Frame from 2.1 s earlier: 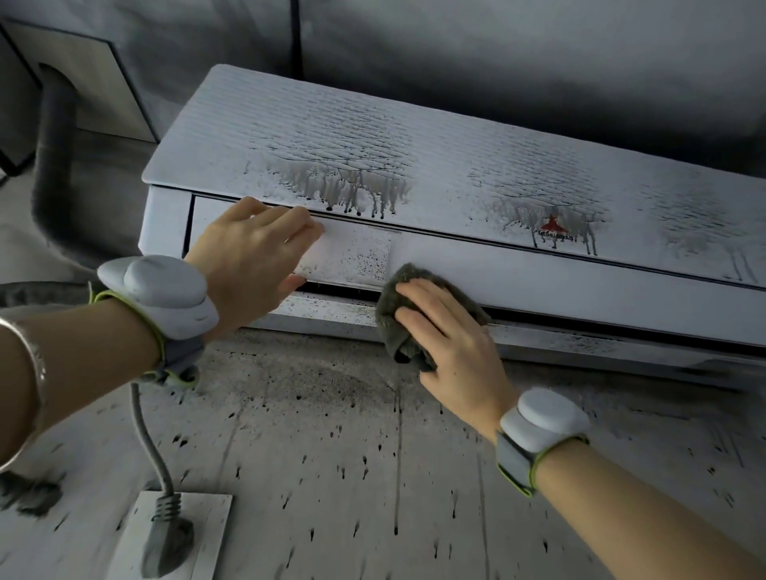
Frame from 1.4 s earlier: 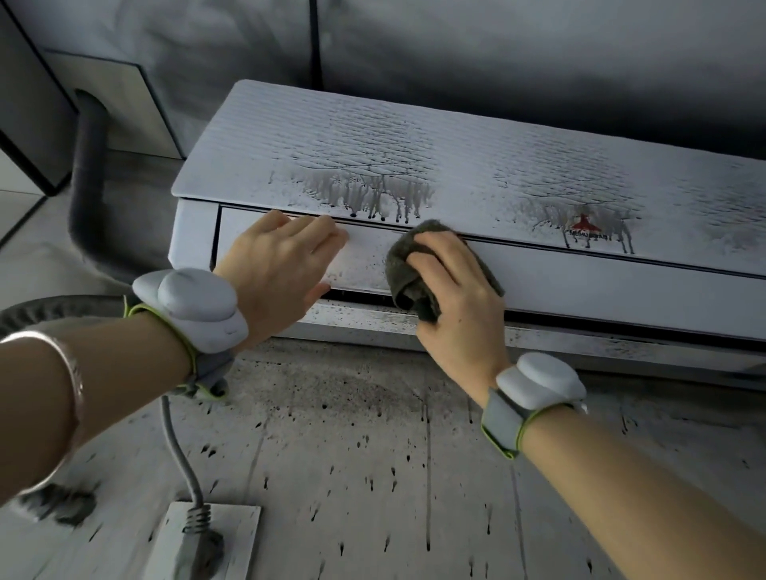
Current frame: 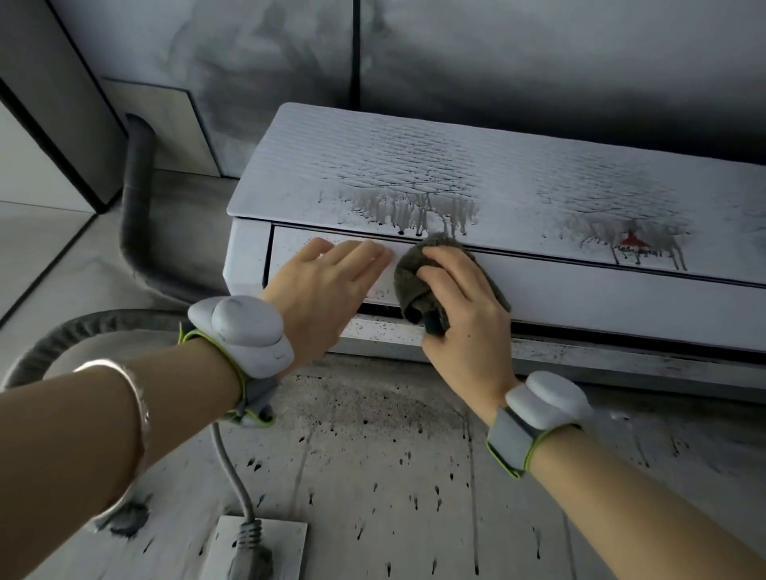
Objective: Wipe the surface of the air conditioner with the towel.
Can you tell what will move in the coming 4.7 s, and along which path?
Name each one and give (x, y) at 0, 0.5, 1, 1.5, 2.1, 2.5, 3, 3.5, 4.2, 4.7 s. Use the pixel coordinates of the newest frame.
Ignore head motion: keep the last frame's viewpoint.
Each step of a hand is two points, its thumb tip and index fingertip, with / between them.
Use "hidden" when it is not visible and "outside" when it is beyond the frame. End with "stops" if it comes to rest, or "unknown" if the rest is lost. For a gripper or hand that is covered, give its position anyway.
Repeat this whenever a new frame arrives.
dark grey-green towel: (440, 282) (427, 281) (400, 301) (380, 278) (344, 278) (332, 268) (312, 266) (310, 268) (336, 297) (432, 310)
left hand: (338, 314)/(375, 250) (254, 311)/(262, 248) (258, 291)/(266, 247) (258, 297)/(270, 248) (244, 310)/(267, 248) (243, 319)/(266, 253) (238, 320)/(258, 262) (236, 300)/(275, 248) (223, 295)/(273, 245) (232, 317)/(266, 252)
right hand: (430, 321)/(419, 276) (422, 316)/(406, 279) (400, 339)/(381, 298) (376, 308)/(361, 273) (337, 327)/(324, 285) (324, 317)/(311, 271) (307, 314)/(293, 271) (304, 309)/(289, 272) (332, 315)/(321, 307) (444, 345)/(417, 319)

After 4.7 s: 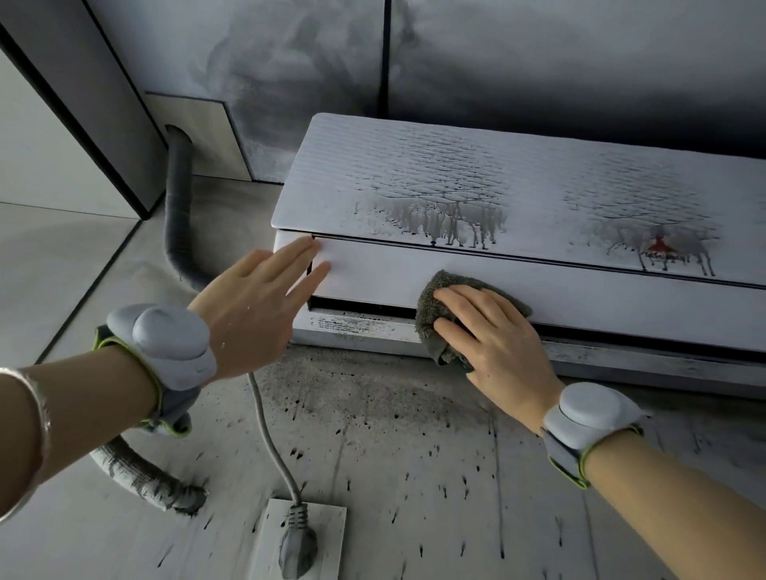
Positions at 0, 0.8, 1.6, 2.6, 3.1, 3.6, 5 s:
dark grey-green towel: (461, 315) (684, 340) outside outside outside outside (477, 352)
left hand: (277, 323)/(306, 262) (565, 365)/(562, 321) (690, 363)/(704, 314) (703, 364)/(717, 312) (709, 353)/(723, 309) (709, 364)/(721, 316) (308, 367)/(307, 332)
right hand: (472, 347)/(446, 323) (696, 383)/(670, 352) outside outside outside outside (467, 373)/(457, 340)

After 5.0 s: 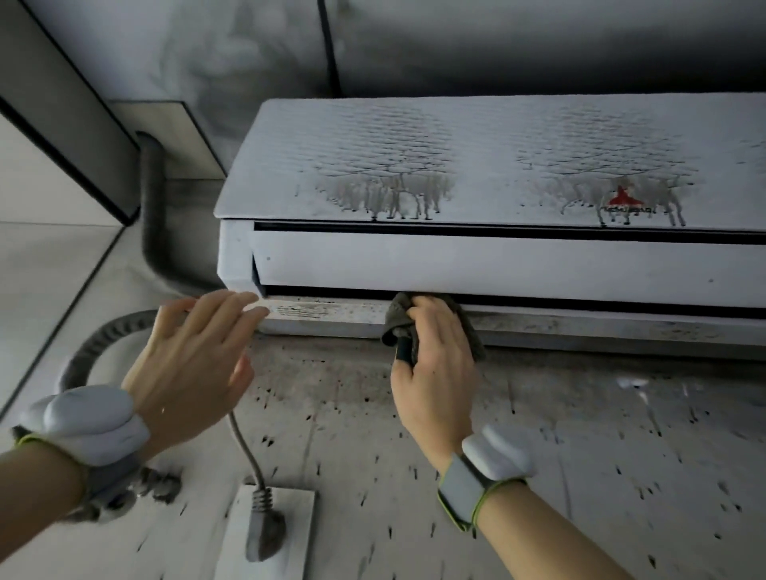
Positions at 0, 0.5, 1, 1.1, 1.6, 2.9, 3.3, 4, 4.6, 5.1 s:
dark grey-green towel: (424, 326) (294, 320) (206, 282) (235, 264) (252, 312) (310, 343) (322, 342) (306, 330) (364, 346) (401, 346)
left hand: (246, 352)/(253, 318) (168, 352)/(187, 306) (163, 355)/(175, 302) (165, 350)/(177, 303) (182, 345)/(196, 295) (180, 311)/(223, 274) (187, 325)/(222, 274) (196, 325)/(228, 277) (201, 328)/(233, 278) (283, 364)/(319, 314)
right hand: (409, 348)/(406, 316) (273, 356)/(275, 317) (201, 314)/(194, 275) (217, 299)/(205, 264) (242, 333)/(231, 310) (314, 334)/(328, 327) (322, 331)/(339, 321) (313, 313)/(328, 303) (371, 331)/(387, 328) (409, 332)/(422, 329)

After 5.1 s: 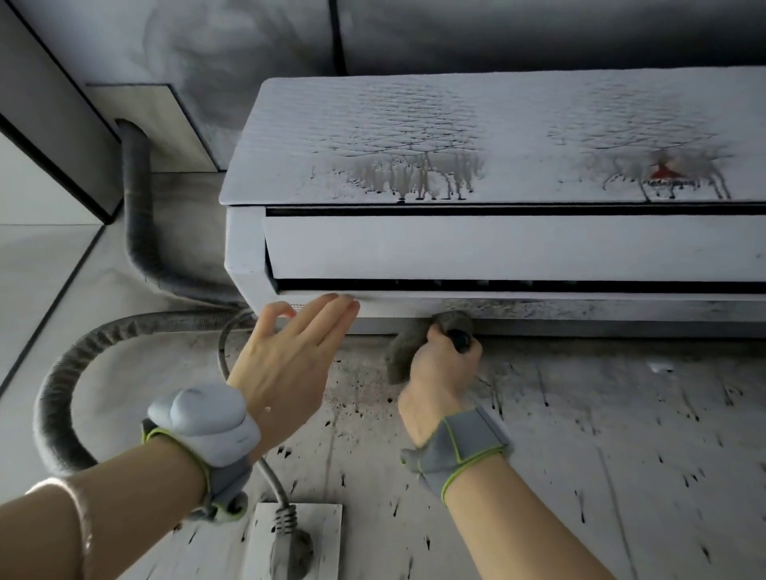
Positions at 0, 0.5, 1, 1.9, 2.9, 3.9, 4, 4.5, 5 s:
dark grey-green towel: (427, 341) (440, 341) (448, 341) (479, 344) (389, 338) (446, 336) (437, 336) (499, 344) (520, 346)
left hand: (303, 366)/(338, 310) (317, 359)/(347, 299) (321, 356)/(345, 299) (313, 363)/(341, 303) (318, 369)/(345, 303) (327, 392)/(345, 308) (326, 396)/(343, 311) (339, 381)/(351, 303) (337, 379)/(349, 306)
right hand: (435, 325)/(449, 321) (447, 322)/(463, 321) (463, 318)/(468, 316) (497, 332)/(506, 319) (393, 315)/(404, 309) (458, 334)/(464, 348) (456, 329)/(451, 344) (505, 332)/(514, 346) (539, 336)/(541, 343)

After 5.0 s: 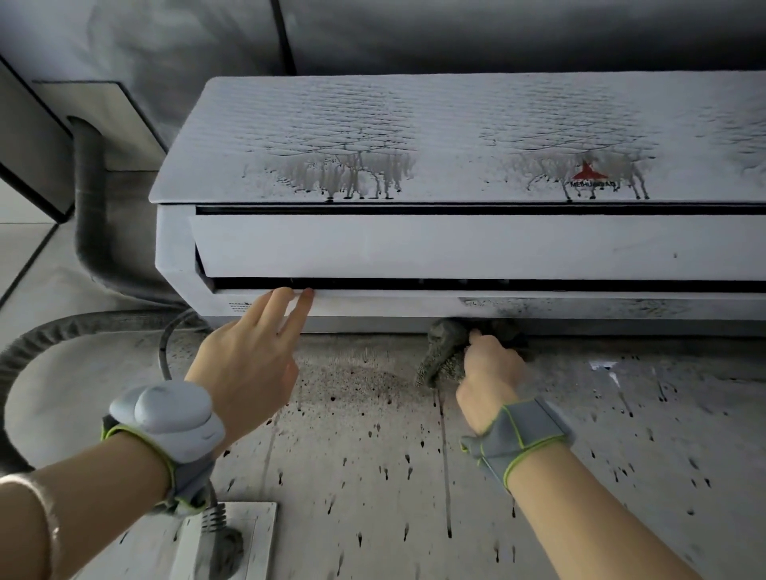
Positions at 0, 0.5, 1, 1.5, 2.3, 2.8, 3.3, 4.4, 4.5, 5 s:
dark grey-green towel: (467, 344) (460, 330) (477, 327) (516, 325) (565, 352) (597, 346) (600, 348) (621, 354) (634, 343) (638, 342)
left hand: (276, 376)/(289, 305) (277, 381)/(289, 308) (277, 387)/(289, 309) (432, 365)/(428, 304) (444, 348)/(444, 299) (442, 353)/(442, 301) (458, 353)/(442, 303) (452, 357)/(439, 303) stops
right hand: (483, 334)/(489, 341) (461, 311)/(472, 321) (480, 312)/(493, 318) (526, 306)/(542, 318) (573, 333)/(577, 341) (607, 328)/(619, 333) (616, 335)/(618, 336) (631, 325)/(631, 332) (638, 312)/(642, 322) (666, 320)/(676, 320)

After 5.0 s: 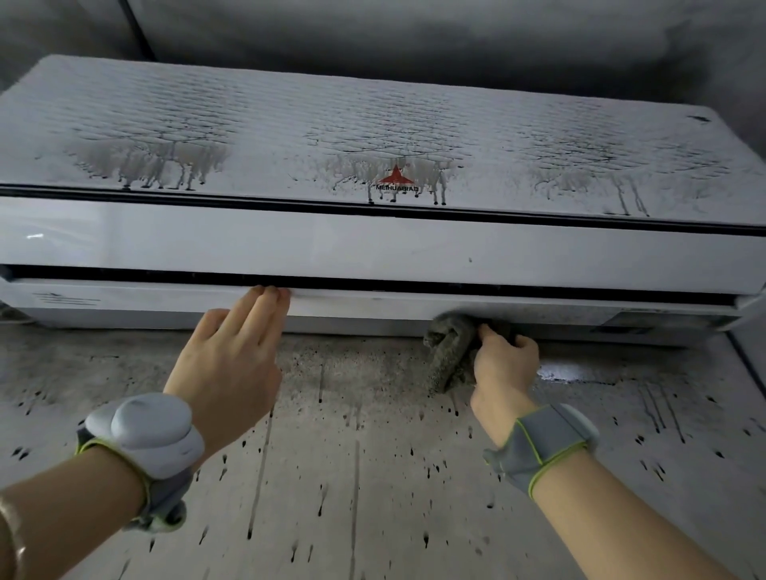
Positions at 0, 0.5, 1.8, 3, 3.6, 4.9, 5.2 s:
dark grey-green towel: (468, 344) (486, 348) (526, 338) (603, 343) (606, 348) (683, 356) (603, 349)
left hand: (261, 359)/(265, 302) (272, 358)/(267, 302) (424, 361)/(432, 300) (436, 338)/(433, 297) (440, 337)/(438, 297) (438, 341)/(441, 295) (443, 339)/(446, 295)
right hand: (487, 323)/(504, 324) (503, 324)/(524, 316) (541, 319)/(567, 311) (622, 329)/(649, 316) (616, 331)/(640, 315) (696, 344)/(726, 333) (628, 347)/(646, 344)

